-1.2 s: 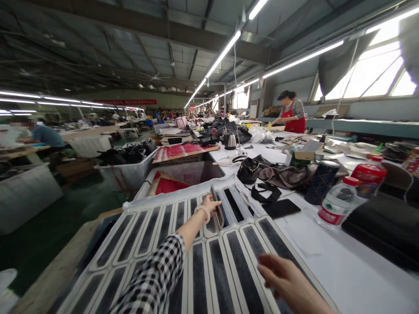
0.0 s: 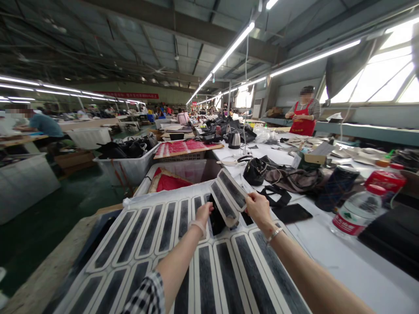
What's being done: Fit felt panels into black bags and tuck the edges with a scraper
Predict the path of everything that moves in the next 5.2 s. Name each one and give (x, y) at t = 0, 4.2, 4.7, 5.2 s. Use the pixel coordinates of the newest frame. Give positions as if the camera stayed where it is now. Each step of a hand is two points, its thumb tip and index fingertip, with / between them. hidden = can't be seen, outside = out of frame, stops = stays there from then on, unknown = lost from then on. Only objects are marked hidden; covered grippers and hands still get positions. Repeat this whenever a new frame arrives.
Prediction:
cream-edged felt panel with black lining: (223, 206) outside outside outside
left hand: (217, 203)/(218, 205) outside unknown

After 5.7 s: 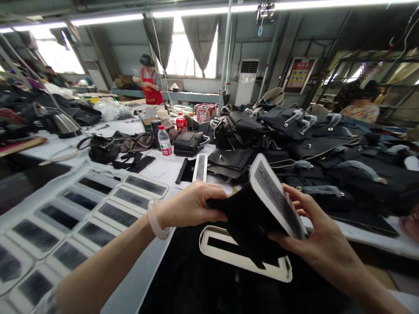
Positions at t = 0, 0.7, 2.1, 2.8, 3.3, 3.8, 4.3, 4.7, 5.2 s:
black handbag with cream interior: (242, 266) (242, 266) (216, 265) (212, 261) (207, 257) (206, 258) (203, 257) (202, 255) (220, 251)
cream-edged felt panel with black lining: (276, 199) (250, 221) (233, 247) (237, 248) (235, 245) (234, 244) (233, 245) (235, 245) (245, 246)
left hand: (230, 218)/(228, 214) (215, 230)/(219, 227) (196, 234)/(210, 228) (196, 234)/(210, 229) (197, 232)/(210, 227) (198, 234)/(210, 228) (198, 233)/(209, 228) (199, 234)/(209, 228) (212, 236)/(213, 223)
right hand: (272, 227)/(282, 188) (249, 245)/(261, 208) (246, 267)/(236, 242) (245, 256)/(235, 243) (221, 239)/(218, 235) (217, 242)/(212, 234) (216, 242)/(213, 236) (213, 245)/(208, 235) (214, 244)/(210, 225)

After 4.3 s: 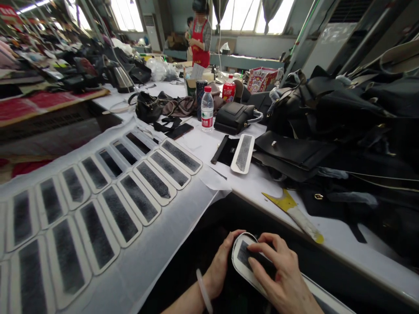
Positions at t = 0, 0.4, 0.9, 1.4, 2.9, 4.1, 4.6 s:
black handbag with cream interior: (241, 290) (239, 289) (268, 305) outside outside hidden hidden
cream-edged felt panel with black lining: (283, 282) (285, 283) (304, 297) (302, 303) (300, 300) (289, 290) (297, 295)
left hand: (230, 235)/(244, 233) (231, 236)/(244, 233) (250, 252)/(252, 232) (248, 253)/(266, 242) (262, 276)/(279, 271) outside outside
right hand: (253, 261)/(250, 250) (248, 260)/(244, 247) (250, 261)/(250, 235) (286, 260)/(281, 268) (268, 250)/(272, 259) unknown

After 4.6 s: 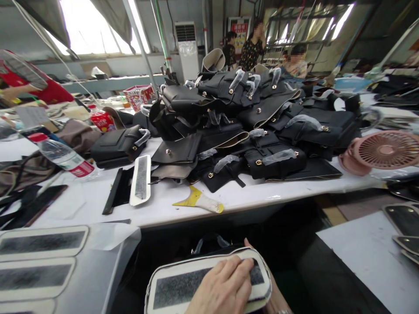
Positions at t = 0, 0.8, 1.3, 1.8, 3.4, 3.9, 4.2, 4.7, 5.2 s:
left hand: (252, 286)/(251, 273) (260, 295)/(261, 282) (259, 302)/(259, 280) (253, 295)/(261, 272) (251, 287)/(257, 281) (255, 301)/(264, 287) (260, 302)/(265, 282) (259, 303)/(263, 277) (258, 303)/(263, 275)

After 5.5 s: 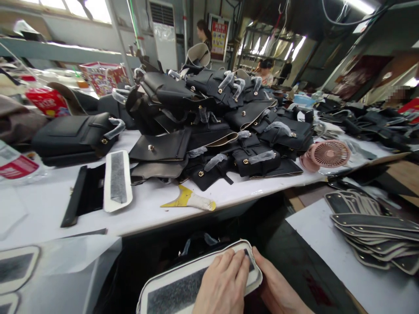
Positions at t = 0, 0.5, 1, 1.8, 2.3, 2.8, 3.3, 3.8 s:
black handbag with cream interior: (200, 286) (201, 288) (202, 297) (204, 313) (194, 304) (199, 306) stops
cream-edged felt panel with black lining: (200, 282) (193, 281) (203, 285) (198, 293) (197, 287) (196, 288) (199, 288) (204, 282)
left hand: (243, 278)/(250, 257) (210, 279)/(219, 256) (128, 303)/(144, 285) (139, 296)/(168, 275) (136, 299)/(159, 277) (140, 299)/(154, 280) (137, 304)/(156, 279) (135, 302)/(164, 279)
right hand: (254, 250)/(240, 247) (248, 246)/(241, 234) (248, 251)/(239, 238) (176, 307)/(164, 299) outside outside outside (164, 311)/(137, 312)

